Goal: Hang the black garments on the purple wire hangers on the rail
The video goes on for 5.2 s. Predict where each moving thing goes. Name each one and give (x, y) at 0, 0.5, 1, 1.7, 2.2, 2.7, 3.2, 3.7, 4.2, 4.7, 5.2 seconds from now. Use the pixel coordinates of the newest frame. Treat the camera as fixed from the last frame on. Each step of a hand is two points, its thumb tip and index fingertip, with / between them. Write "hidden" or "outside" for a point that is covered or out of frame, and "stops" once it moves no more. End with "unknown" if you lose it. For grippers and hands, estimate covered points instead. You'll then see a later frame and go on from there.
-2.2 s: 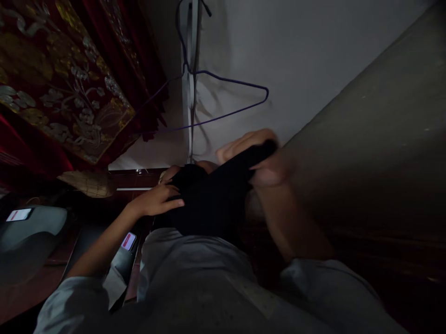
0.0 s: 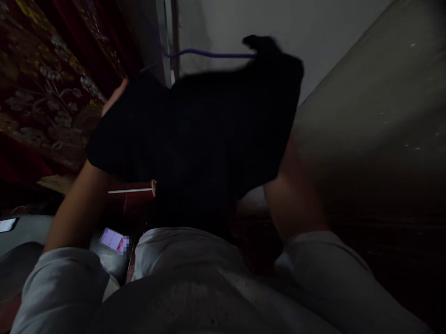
black garment: (199, 125) (189, 133) (172, 154) (166, 182) (163, 141) (171, 150) (171, 146) (172, 142) (171, 141) (179, 141) (187, 143)
purple wire hanger: (178, 56) (172, 75) (118, 81) (186, 116) (171, 67) (173, 88) stops
left hand: (115, 82)/(137, 90) (108, 96)/(140, 107) (139, 97)/(134, 92) (158, 153)/(161, 132) (152, 182)/(147, 177) (156, 198)/(153, 194) (163, 202)/(151, 195) (184, 195)/(186, 196) (183, 179)/(183, 173) (136, 94)/(148, 93) (148, 162)/(154, 165)

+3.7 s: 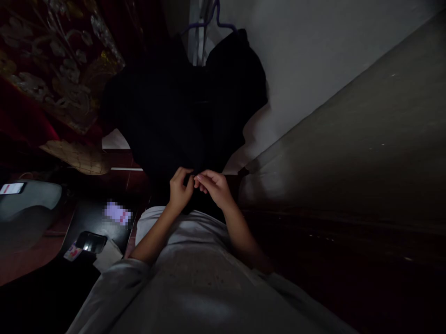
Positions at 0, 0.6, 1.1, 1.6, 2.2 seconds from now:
black garment: (187, 116) (187, 113) (195, 114) (203, 119) (198, 166)
left hand: (193, 175)/(195, 177) (193, 159)/(194, 153) (156, 36)/(172, 36) (157, 138)/(163, 141) (188, 140)/(189, 143)
right hand: (196, 176)/(195, 181) (225, 48)/(208, 87) (206, 97)/(209, 110) (204, 152)/(209, 158) (212, 161)/(211, 165)

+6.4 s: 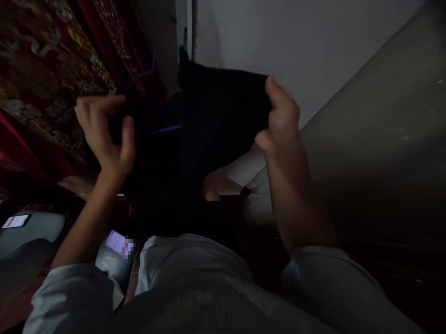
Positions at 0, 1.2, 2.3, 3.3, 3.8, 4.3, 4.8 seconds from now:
black garment: (192, 139) (190, 147) (191, 144) (195, 144) (187, 144) (197, 141) (191, 167)
purple wire hanger: (150, 74) (188, 86) stops
left hand: (137, 124)/(131, 107) (189, 187)/(184, 196) (189, 194)/(187, 190) (193, 195)/(193, 197) (193, 196)/(194, 195) (194, 122)/(197, 122) (146, 170)/(160, 171)
right hand: (269, 77)/(251, 85) (196, 185)/(201, 198) (198, 191)/(199, 196) (194, 190)/(193, 197) (198, 121)/(194, 137) (198, 136)/(197, 147) (199, 192)/(202, 200)

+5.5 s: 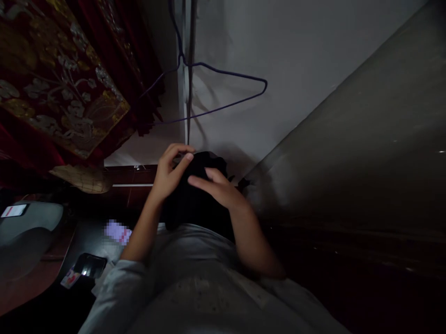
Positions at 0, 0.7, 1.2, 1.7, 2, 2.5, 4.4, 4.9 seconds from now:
black garment: (195, 190) (198, 168) (198, 170) (204, 170) (203, 170) (207, 172) (237, 143) (209, 136)
purple wire hanger: (185, 74) (185, 74) (209, 72) (213, 70) (212, 69) (214, 70) (189, 64) (187, 68)
left hand: (192, 155)/(195, 152) (159, 197)/(154, 194) (145, 172)/(143, 173) (144, 155)/(141, 160) (146, 149)/(135, 155) (148, 182)/(140, 185) (155, 97)/(145, 119) (150, 106)/(147, 119)
right hand: (189, 179)/(186, 182) (220, 103)/(216, 107) (244, 107)/(263, 117) (254, 112)/(272, 121) stops

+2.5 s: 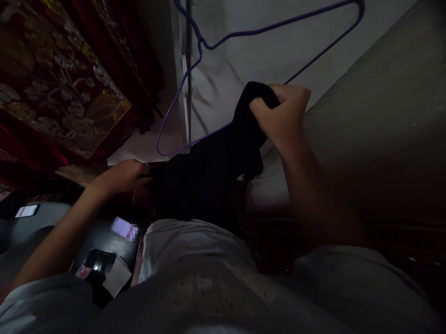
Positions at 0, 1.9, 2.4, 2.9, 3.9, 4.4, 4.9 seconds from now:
black garment: (209, 167) (239, 135) (210, 130) (197, 138) (159, 186) (169, 128) (186, 132)
purple wire hanger: (213, 60) (186, 55) (183, 59) (136, 72) (163, 120) (186, 17) (196, 56)
left hand: (150, 179)/(142, 183) (152, 92)/(144, 116) (148, 102)/(146, 116) (149, 88)/(152, 91) unknown

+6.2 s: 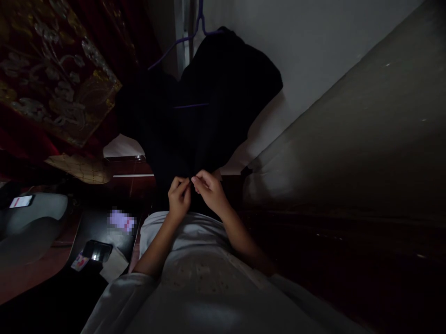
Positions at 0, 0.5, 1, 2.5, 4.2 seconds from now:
black garment: (194, 116) (195, 109) (187, 96) (181, 111) (208, 148)
left hand: (188, 184)/(194, 182) (190, 180)/(195, 181) (190, 153)/(187, 145) (194, 154)/(184, 146) (162, 148)/(166, 155)
right hand: (192, 178)/(196, 185) (206, 125)/(206, 137) (190, 97)/(190, 118) (193, 137)/(194, 148) (233, 157)/(234, 165)

